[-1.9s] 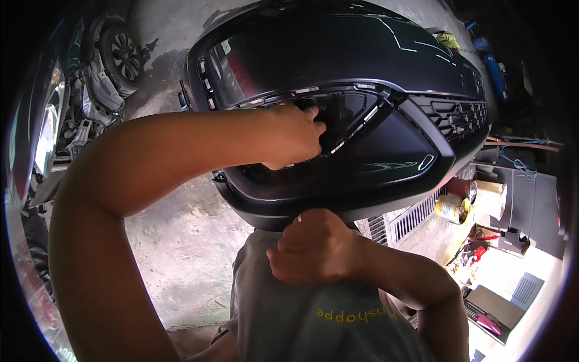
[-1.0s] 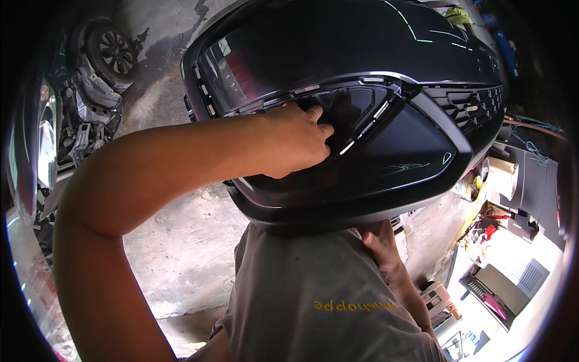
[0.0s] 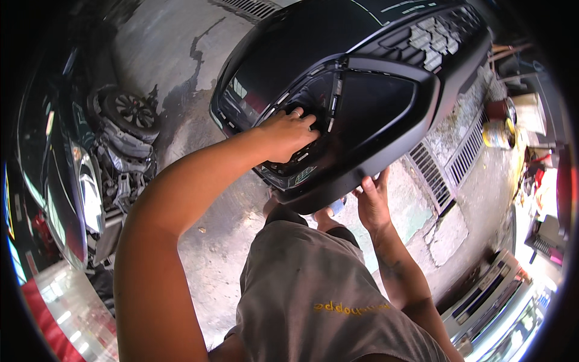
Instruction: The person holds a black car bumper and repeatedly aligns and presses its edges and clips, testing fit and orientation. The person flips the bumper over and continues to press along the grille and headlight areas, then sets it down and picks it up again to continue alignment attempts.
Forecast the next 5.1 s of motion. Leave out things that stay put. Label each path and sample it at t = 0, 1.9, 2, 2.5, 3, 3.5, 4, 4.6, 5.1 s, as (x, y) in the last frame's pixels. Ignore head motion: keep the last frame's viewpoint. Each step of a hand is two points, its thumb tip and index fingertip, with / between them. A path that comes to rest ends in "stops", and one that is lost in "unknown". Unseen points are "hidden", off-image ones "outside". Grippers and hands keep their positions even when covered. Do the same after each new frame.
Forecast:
black car bumper: (366, 68) (339, 90) (341, 90) (326, 111) (319, 143) (314, 113) (290, 107) (318, 88) (334, 82)
left hand: (287, 147)/(311, 135) (277, 183)/(282, 168) (270, 182)/(271, 168) (268, 182)/(270, 181) (266, 168)/(286, 169) (253, 172)/(276, 170) (246, 177)/(275, 176) (246, 182)/(273, 182) (247, 179)/(276, 175)
right hand: (365, 179)/(383, 155) (301, 195)/(346, 185) (302, 197)/(348, 185) (293, 211)/(336, 203) (298, 207)/(336, 197) (295, 214)/(336, 201) (311, 182)/(361, 154) (290, 177)/(293, 142) (417, 202)/(428, 187)

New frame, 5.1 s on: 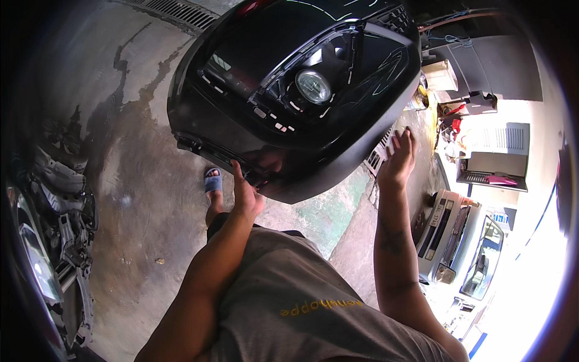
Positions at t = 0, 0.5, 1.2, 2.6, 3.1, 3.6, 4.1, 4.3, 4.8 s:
black car bumper: (317, 59) (324, 58) (314, 46) (307, 52) (307, 55) (324, 48) (306, 59) (300, 62) (289, 68)
left hand: (231, 161)/(258, 152) (227, 162)/(253, 159) (236, 143)/(239, 148) (317, 110)/(304, 113) (352, 131)/(327, 96) (263, 109)/(250, 112) (240, 129)/(238, 127) (250, 118)/(245, 118) (204, 169)/(206, 168)
right hand: (407, 133)/(403, 126) (339, 146)/(349, 135) (336, 137)/(336, 133) (341, 103)/(333, 102) (347, 92)/(332, 92) (409, 82)/(405, 86) (391, 58)/(383, 52) (389, 61)/(382, 54) (390, 67)/(383, 57)

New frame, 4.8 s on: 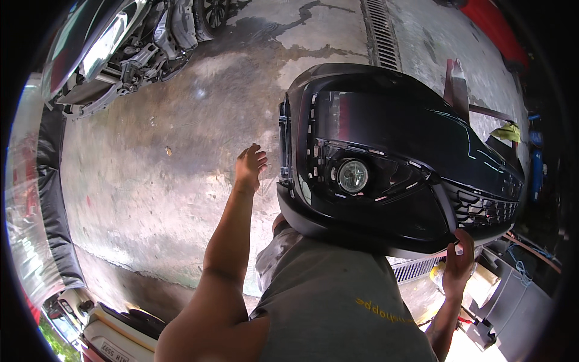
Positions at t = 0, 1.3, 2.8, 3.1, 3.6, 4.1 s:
black car bumper: (398, 158) (411, 180) (414, 183) (417, 175) (417, 175) (438, 183)
left hand: (256, 144)/(260, 146) (273, 137)/(287, 145) (269, 139)/(278, 147) (239, 129)/(239, 134) (365, 96)/(347, 93) (466, 122)/(454, 107)
right hand: (452, 246)/(457, 232) (446, 205)/(455, 210) (435, 280)/(441, 275) (436, 288)/(440, 283) (487, 248)/(491, 242) (465, 231)/(478, 209)

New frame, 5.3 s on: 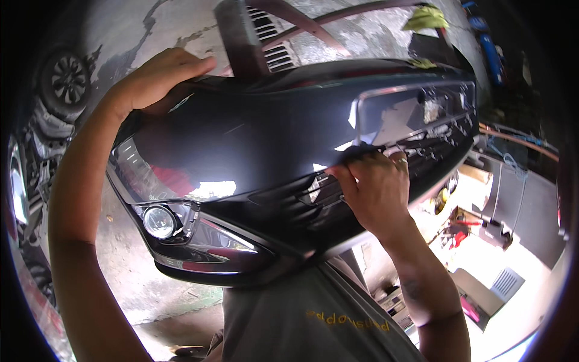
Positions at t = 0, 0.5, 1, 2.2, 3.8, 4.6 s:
black car bumper: (303, 163) (309, 167) (329, 148) (376, 117) (419, 105) (404, 99)
left hand: (215, 62)/(204, 80) (134, 78)/(132, 63) (265, 249)/(266, 245) (393, 141)/(399, 69) (449, 113)/(461, 69) (448, 112)/(458, 65)
right hand: (333, 168)/(353, 179) (424, 183)/(425, 178) (402, 219)/(375, 202) (435, 216)/(444, 200) (464, 134)/(469, 110) (480, 129)/(477, 124)

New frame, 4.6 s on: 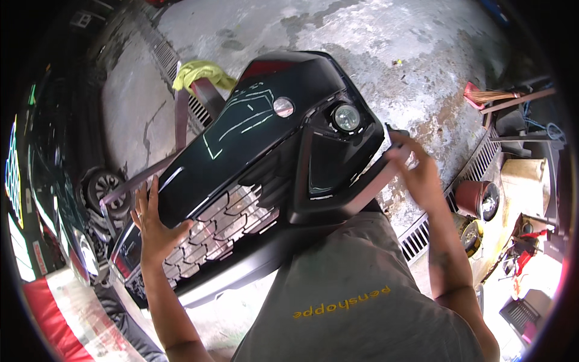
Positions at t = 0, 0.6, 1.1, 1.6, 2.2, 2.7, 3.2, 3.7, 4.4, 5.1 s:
black car bumper: (262, 176) (288, 151) (282, 162) (271, 172) (285, 141) (287, 138) (283, 147) (283, 145) (284, 138) (288, 144)
left hand: (193, 224)/(153, 178) (245, 263)/(213, 253) (313, 266)/(286, 259) (298, 199)/(259, 189) (301, 162)/(288, 127) (292, 152)/(286, 128) (293, 141)/(278, 129) (291, 137)/(274, 127) (291, 130)/(285, 111) (288, 141)/(283, 116)
right hand: (389, 155)/(392, 142) (375, 116)/(368, 115) (349, 139)/(334, 145) (346, 139)/(339, 145) (360, 130)/(353, 137) (366, 124)/(363, 125) (372, 123)/(355, 133) (370, 121)/(353, 129) (370, 115)/(353, 130) (368, 121)/(350, 135)

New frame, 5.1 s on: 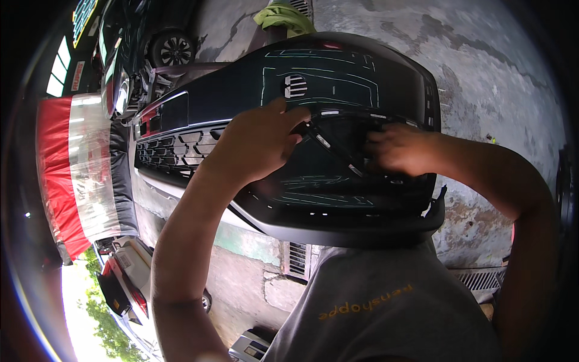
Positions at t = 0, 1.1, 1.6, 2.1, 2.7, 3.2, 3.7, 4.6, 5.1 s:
black car bumper: (303, 136) (300, 139) (304, 140) (303, 148) (293, 147) (294, 140) (289, 139) (289, 141) (292, 144)
left hand: (292, 139)/(304, 116) (295, 145)/(296, 120) (294, 143)/(301, 127) (298, 142)/(304, 130) (280, 150)/(281, 138) (171, 118)/(170, 102) (136, 158)/(125, 128) (226, 177)/(205, 161) (295, 240)/(287, 227)
right hand: (398, 169)/(372, 165) (394, 178)/(369, 173) (390, 178)/(365, 175) (391, 181)/(368, 181) (397, 173)/(369, 171) (395, 171)/(371, 165) (390, 170)/(369, 168) (392, 173)/(374, 167) (379, 174)/(369, 171)

